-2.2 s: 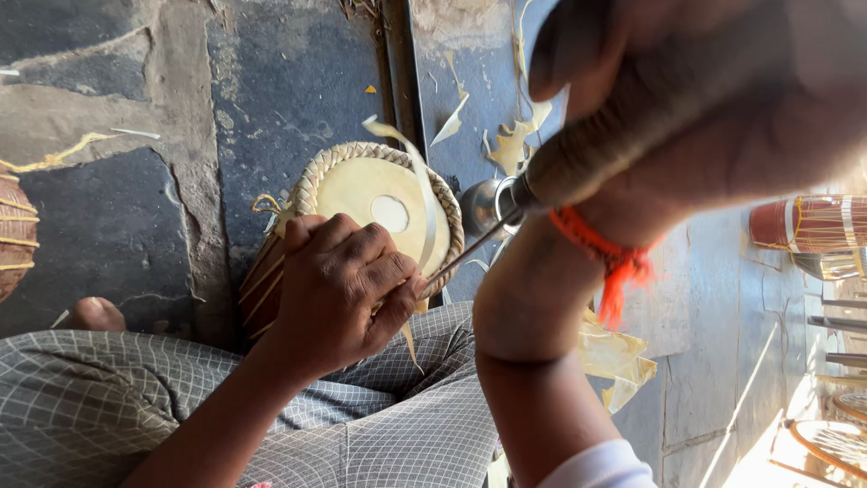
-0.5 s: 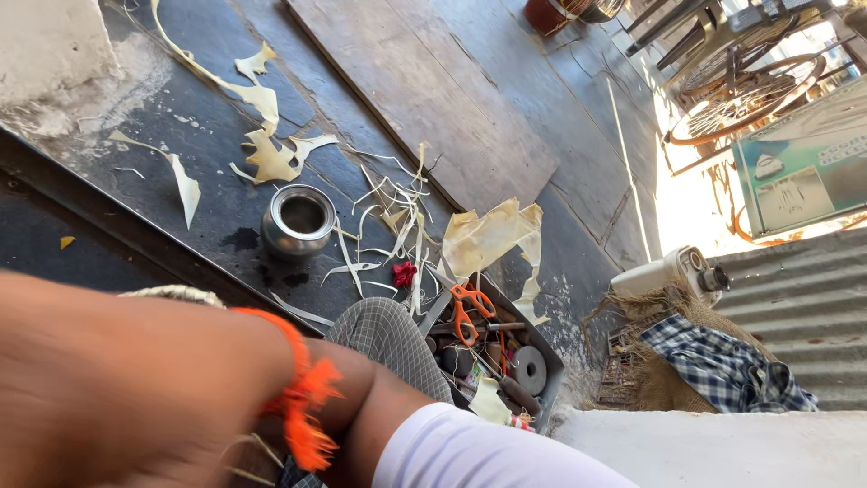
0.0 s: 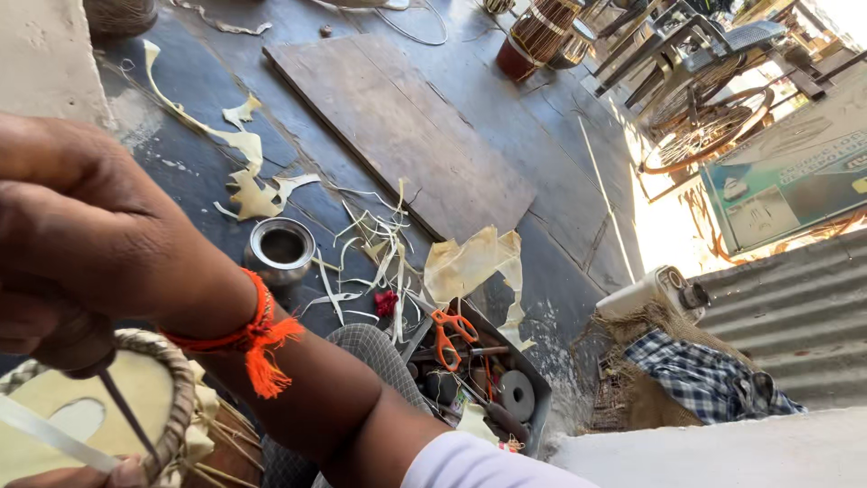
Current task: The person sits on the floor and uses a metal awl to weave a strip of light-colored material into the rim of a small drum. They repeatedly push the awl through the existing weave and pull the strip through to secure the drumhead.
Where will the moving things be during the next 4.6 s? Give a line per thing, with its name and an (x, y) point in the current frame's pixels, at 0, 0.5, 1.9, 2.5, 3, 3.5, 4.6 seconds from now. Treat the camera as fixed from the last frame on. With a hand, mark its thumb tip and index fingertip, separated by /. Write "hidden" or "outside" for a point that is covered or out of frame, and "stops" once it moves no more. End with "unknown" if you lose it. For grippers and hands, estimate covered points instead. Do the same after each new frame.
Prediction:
small drum with braided rim: (115, 420) (112, 435) (94, 476) (76, 474) (67, 482) outside outside
metal awl with wooden handle: hidden (99, 383) (239, 401) (278, 385) (306, 387) (307, 408) (319, 375)
left hand: (79, 166)/(27, 163) (207, 219)/(173, 214) (189, 485)/(155, 475) (187, 484)/(153, 471) (179, 487)/(142, 472) outside/(132, 474) outside

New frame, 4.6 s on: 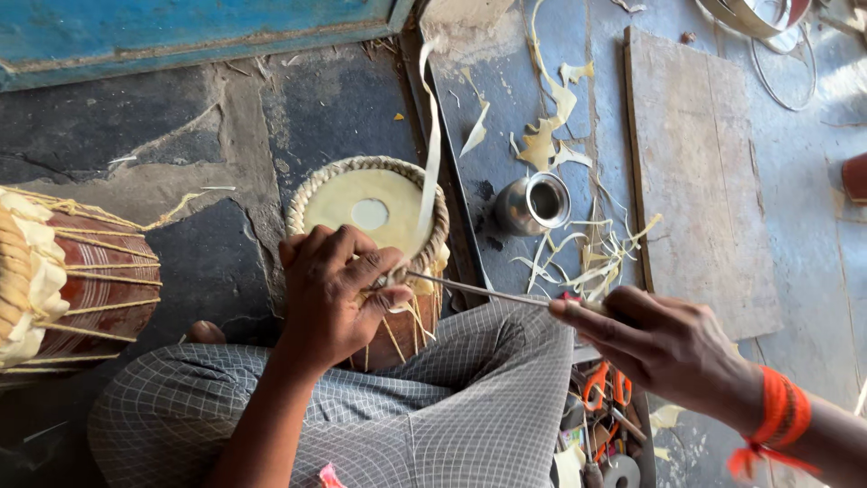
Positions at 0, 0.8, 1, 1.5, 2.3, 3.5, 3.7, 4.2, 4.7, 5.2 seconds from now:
small drum with braided rim: (368, 251) (361, 260) (363, 266) (365, 275) (364, 271) (371, 270) (371, 276) (366, 274) (338, 270) (367, 277)
metal awl with wooden handle: (539, 304) (453, 346) (418, 343) (404, 362) (435, 426) (412, 356) (410, 355) (409, 358) outside outside
long pale hide strip: (433, 152) (433, 152) (433, 152) (317, 148) (454, 374) (359, 236) (358, 243) (360, 254) (329, 193) (424, 254)
left hand: (416, 294)/(398, 259) (406, 275)/(389, 244) (406, 269)/(390, 236) (381, 250)/(384, 239) (370, 238)/(367, 229) (394, 248)/(383, 236) (392, 249)/(382, 237) (411, 258)/(391, 247) (365, 218)/(359, 206) (391, 268)/(392, 253)
right hand: (588, 349)/(561, 305) (481, 374)/(454, 364) (412, 363)/(403, 358) (396, 391)/(404, 396) (487, 431)/(474, 419) (396, 385)/(395, 342) (390, 382)/(384, 351) (388, 382)/(384, 364) outside/(418, 487) (403, 283)/(422, 285)

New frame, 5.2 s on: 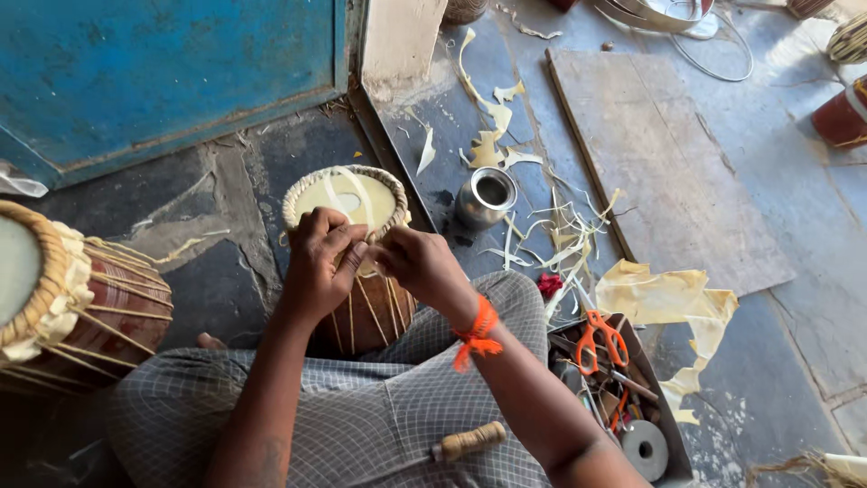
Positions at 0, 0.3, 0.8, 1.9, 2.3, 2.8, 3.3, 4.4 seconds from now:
small drum with braided rim: (349, 258) (350, 244) (352, 251) (361, 242) (354, 236) (351, 252) (355, 252) (359, 259)
metal awl with wooden handle: (440, 450) (440, 450) (440, 450) (440, 450) (440, 450) (449, 384) (422, 157) (422, 198)
long pale hide strip: (359, 197) (403, 298) (389, 285) (412, 292) (389, 269) (410, 291) stops
left hand: (366, 246)/(364, 236) (369, 246)/(363, 239) (371, 252)/(367, 228) (374, 254)/(365, 237) (370, 248)/(362, 243) (364, 247)/(356, 229) (362, 258)/(347, 214) (361, 257)/(349, 227)
right hand: (379, 257)/(395, 257) (426, 342)/(438, 339) (369, 264)/(388, 261) (431, 388)/(439, 385) (381, 291)/(385, 282) (463, 402)/(453, 404) (394, 173)/(401, 195) (408, 190)/(412, 195)

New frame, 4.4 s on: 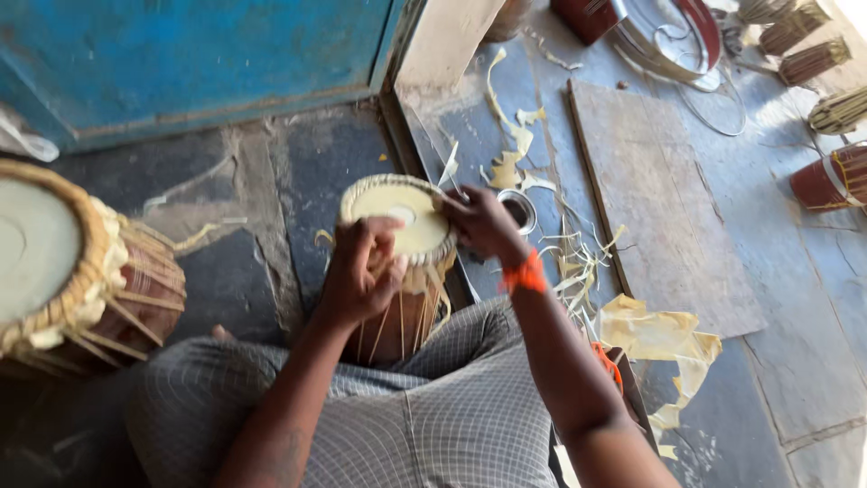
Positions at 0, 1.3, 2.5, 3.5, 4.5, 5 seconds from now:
small drum with braided rim: (396, 260) (397, 232) (390, 203) (404, 233) (386, 226) (386, 226)
metal awl with wooden handle: (458, 203) (566, 173) (431, 66) (487, 140) (392, 188) (384, 187)
left hand: (397, 258)/(391, 225) (406, 242)/(402, 224) (397, 216)/(395, 200) (403, 272)/(380, 259) (395, 225)/(370, 218) (383, 218)/(363, 213)
right hand: (444, 192)/(445, 197) (573, 176)/(599, 157) (472, 56)/(450, 78) (455, 169)/(458, 160) (493, 265)/(513, 263) (507, 273)/(518, 277)

